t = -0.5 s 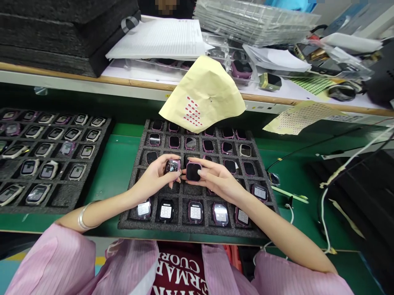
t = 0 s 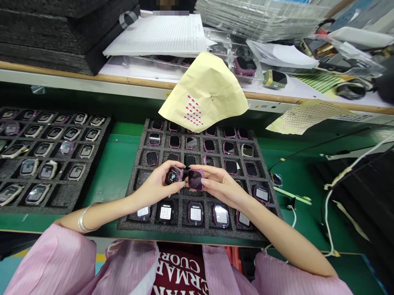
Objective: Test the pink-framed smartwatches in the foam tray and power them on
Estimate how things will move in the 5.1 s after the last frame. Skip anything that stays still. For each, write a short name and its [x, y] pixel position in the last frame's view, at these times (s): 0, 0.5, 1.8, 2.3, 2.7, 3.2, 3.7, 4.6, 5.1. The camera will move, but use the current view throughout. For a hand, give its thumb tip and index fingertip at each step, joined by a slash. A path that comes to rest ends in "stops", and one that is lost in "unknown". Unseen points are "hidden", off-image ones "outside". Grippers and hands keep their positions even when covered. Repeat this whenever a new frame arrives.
left hand: [185, 183]/[185, 167] [180, 181]/[185, 169] [179, 180]/[184, 169] [183, 181]/[184, 164] [180, 179]/[186, 162] [181, 180]/[187, 165] [178, 175]/[182, 158] unknown
right hand: [201, 181]/[191, 166] [199, 184]/[191, 169] [198, 184]/[190, 172] [200, 179]/[191, 168] [199, 180]/[194, 161] [200, 179]/[194, 162] [192, 191]/[188, 168] unknown

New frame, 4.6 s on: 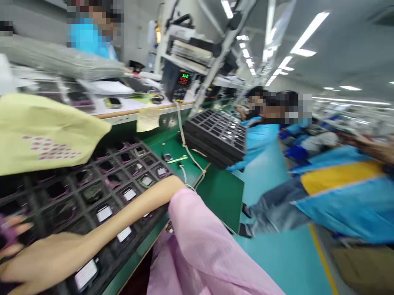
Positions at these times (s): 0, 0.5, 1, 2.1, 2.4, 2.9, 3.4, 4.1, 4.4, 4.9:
pink-framed smartwatch: hidden hidden hidden [34, 228] [29, 229] [31, 226] [25, 226] [27, 217] [34, 215] [37, 215]
pink-framed smartwatch: hidden hidden [78, 199] [58, 203] [59, 204] [61, 207] [63, 206] [66, 200] [68, 196] [73, 196]

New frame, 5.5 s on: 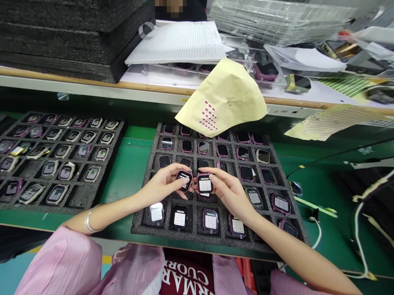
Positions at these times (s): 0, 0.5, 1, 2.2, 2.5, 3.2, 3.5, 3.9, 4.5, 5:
pink-framed smartwatch: [184, 181] [183, 182] [167, 183] [159, 188] stops
pink-framed smartwatch: [205, 184] [201, 184] [183, 188] stops
pink-framed smartwatch: [165, 161] [165, 161] [165, 161] [172, 159] [175, 153] [177, 161] stops
pink-framed smartwatch: [186, 162] [186, 162] hidden [195, 155] [198, 158] [201, 161] [199, 162] stops
left hand: [191, 179]/[192, 171] [191, 179]/[192, 172] [173, 192]/[174, 172] [175, 150]/[175, 151] [177, 143]/[179, 149] [184, 165]/[186, 152] [184, 166]/[185, 151] [183, 168]/[186, 155] stops
right hand: [209, 176]/[200, 169] [201, 186]/[196, 169] [180, 188]/[179, 173] [198, 155]/[190, 143] [201, 159]/[191, 147] [204, 162]/[194, 151] [202, 162]/[193, 152] [201, 168]/[193, 155] stops

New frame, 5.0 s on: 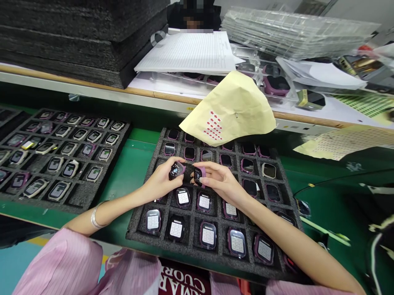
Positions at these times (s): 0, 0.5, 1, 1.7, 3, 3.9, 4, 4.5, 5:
pink-framed smartwatch: [177, 170] [177, 174] [179, 168] [182, 171] [180, 170] [184, 171] [185, 171] [184, 174] [184, 178]
pink-framed smartwatch: hidden hidden hidden hidden hidden [204, 176] [205, 177] [207, 177] [214, 186]
left hand: [182, 176]/[186, 163] [182, 180]/[188, 166] [185, 172]/[185, 160] [181, 174]/[188, 161] [187, 180]/[186, 160] [193, 180]/[191, 162] [194, 180]/[192, 162] [195, 179]/[193, 166] [194, 184]/[194, 173]
right hand: [200, 179]/[194, 165] [202, 183]/[196, 167] [202, 172]/[192, 161] [202, 177]/[195, 160] [189, 182]/[186, 161] [200, 179]/[199, 171] [201, 179]/[200, 174] [212, 180]/[202, 163] [220, 190]/[205, 171]

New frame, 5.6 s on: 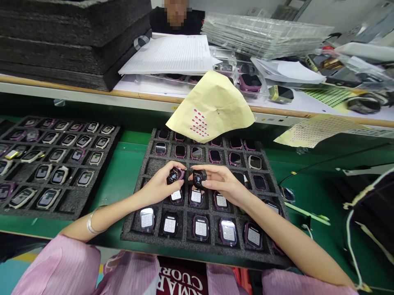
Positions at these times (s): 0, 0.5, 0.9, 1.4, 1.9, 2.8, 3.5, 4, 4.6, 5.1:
pink-framed smartwatch: [175, 175] [175, 173] [173, 173] [175, 174] [178, 171] [179, 173] [181, 175] [187, 170] [192, 171] [191, 179]
pink-framed smartwatch: hidden hidden hidden hidden hidden hidden hidden [215, 175] [223, 167] [222, 181]
left hand: [180, 180]/[185, 170] [181, 178]/[184, 168] [180, 178]/[184, 168] [180, 180]/[184, 169] [182, 176]/[185, 161] [180, 177]/[185, 162] [185, 182]/[188, 164] [194, 176]/[195, 162] [205, 177]/[202, 165] [204, 186]/[197, 172]
right hand: [202, 183]/[192, 167] [202, 184]/[192, 167] [201, 181]/[193, 166] [202, 185]/[192, 169] [201, 178]/[192, 163] [198, 183]/[193, 161] [191, 177]/[187, 167] [213, 173]/[215, 172] [217, 166]/[212, 162] [232, 191]/[215, 172]

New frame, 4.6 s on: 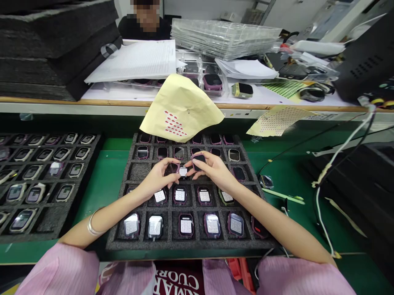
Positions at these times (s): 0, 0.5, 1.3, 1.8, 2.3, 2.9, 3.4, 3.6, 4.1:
pink-framed smartwatch: [172, 170] [172, 178] [172, 173] [171, 173] [171, 171] [169, 170] [177, 170] [178, 172] [179, 173]
pink-framed smartwatch: [199, 161] [197, 175] [195, 172] [198, 173] [197, 174] [201, 170] [197, 172] stops
left hand: [183, 174]/[181, 162] [183, 182]/[179, 170] [178, 178]/[183, 168] [177, 177]/[182, 167] [178, 176]/[182, 165] [175, 175]/[179, 162] [178, 174]/[182, 158] stops
right hand: [193, 161]/[190, 158] [206, 183]/[192, 168] [199, 173]/[191, 163] [201, 173]/[194, 163] [199, 174]/[192, 165] [203, 170]/[198, 161] [201, 169]/[191, 160] [201, 169]/[192, 159] [198, 173]/[193, 159]

